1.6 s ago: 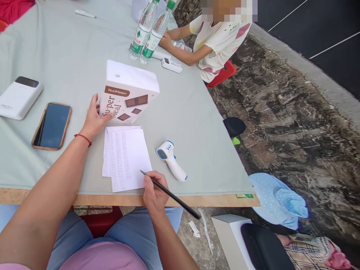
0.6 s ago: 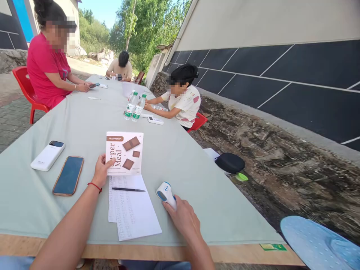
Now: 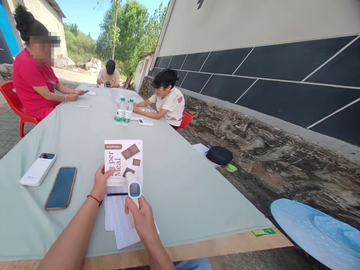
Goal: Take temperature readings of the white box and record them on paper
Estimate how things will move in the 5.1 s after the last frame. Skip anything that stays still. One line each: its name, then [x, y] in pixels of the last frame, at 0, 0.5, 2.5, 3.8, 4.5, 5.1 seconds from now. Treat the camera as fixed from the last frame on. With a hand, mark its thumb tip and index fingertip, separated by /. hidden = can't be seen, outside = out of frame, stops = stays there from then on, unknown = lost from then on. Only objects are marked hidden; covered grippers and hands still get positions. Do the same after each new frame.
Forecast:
white Super Meal box: [123, 160] [123, 160] [113, 155] [116, 160] stops
white and blue infrared thermometer: [133, 194] [132, 192] [160, 204] [166, 211] stops
black pen: [119, 194] [119, 194] [119, 194] [123, 193] [161, 219] [152, 226]
white paper sheets with notes: [124, 218] [124, 218] [124, 218] [125, 213] [125, 210] [123, 205]
left hand: [115, 168]/[112, 164] [114, 168]/[111, 163] [104, 166]/[95, 158] [134, 250]/[127, 222] [124, 237]/[125, 224] [122, 239]/[122, 232]
right hand: [127, 197]/[127, 204] [125, 193]/[125, 204] [164, 212]/[160, 199] [128, 194]/[125, 195] [138, 206]/[136, 203] [129, 214]/[125, 211]

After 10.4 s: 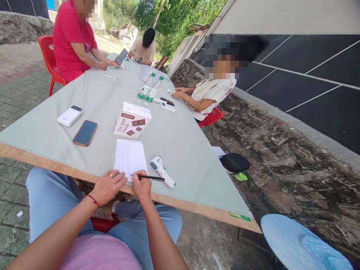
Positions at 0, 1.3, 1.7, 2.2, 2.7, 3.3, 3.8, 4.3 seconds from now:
white Super Meal box: [132, 121] [132, 119] [126, 121] [130, 128] [131, 129] [130, 127] [123, 120] [126, 117]
white and blue infrared thermometer: [161, 171] [159, 167] [161, 168] [141, 136] [139, 138] [142, 133] [175, 134] [154, 161]
black pen: [147, 177] [126, 147] stops
left hand: [119, 185]/[127, 180] [126, 129]/[120, 118] [118, 123]/[113, 124] [120, 131]/[115, 130] [121, 133]/[116, 130] [120, 131]/[115, 129] [114, 127]/[107, 124] [117, 129]/[108, 120]
right hand: [135, 174]/[135, 177] [154, 169]/[158, 166] [161, 173]/[159, 168] [133, 137]/[131, 139] [130, 138]/[130, 143] [133, 134]/[132, 140] [157, 136]/[155, 140] [154, 166]/[153, 161]

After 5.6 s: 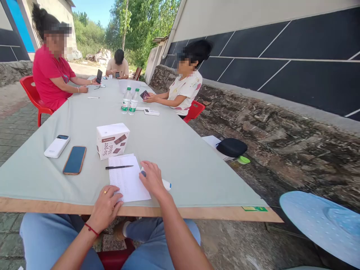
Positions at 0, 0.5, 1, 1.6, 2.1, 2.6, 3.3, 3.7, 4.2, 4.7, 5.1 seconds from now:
white and blue infrared thermometer: [163, 183] [157, 178] stops
black pen: [119, 167] [124, 166] [151, 196] [147, 197] [147, 197] [147, 196] [148, 196] [147, 198] [147, 197] [148, 197] [128, 185]
right hand: [141, 174]/[138, 165] [131, 173]/[130, 174] [135, 196]/[134, 195] [133, 197]/[133, 199] [134, 197]/[133, 199] [134, 197]/[133, 199] [135, 197]/[135, 199] [135, 197]/[135, 199] [135, 198]/[135, 200] [136, 197]/[136, 199] [134, 178]/[130, 173]

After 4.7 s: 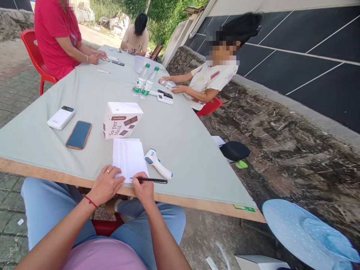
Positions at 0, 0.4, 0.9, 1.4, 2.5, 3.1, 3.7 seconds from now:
white and blue infrared thermometer: [157, 164] [157, 164] [154, 158] [154, 157] [128, 123] [129, 123] [129, 120]
black pen: [149, 179] [130, 166] [120, 139] [120, 139] hidden hidden hidden
right hand: [135, 178]/[134, 179] [136, 160]/[131, 155] [147, 154]/[153, 147] [153, 162]/[156, 158] [122, 129]/[122, 136] stops

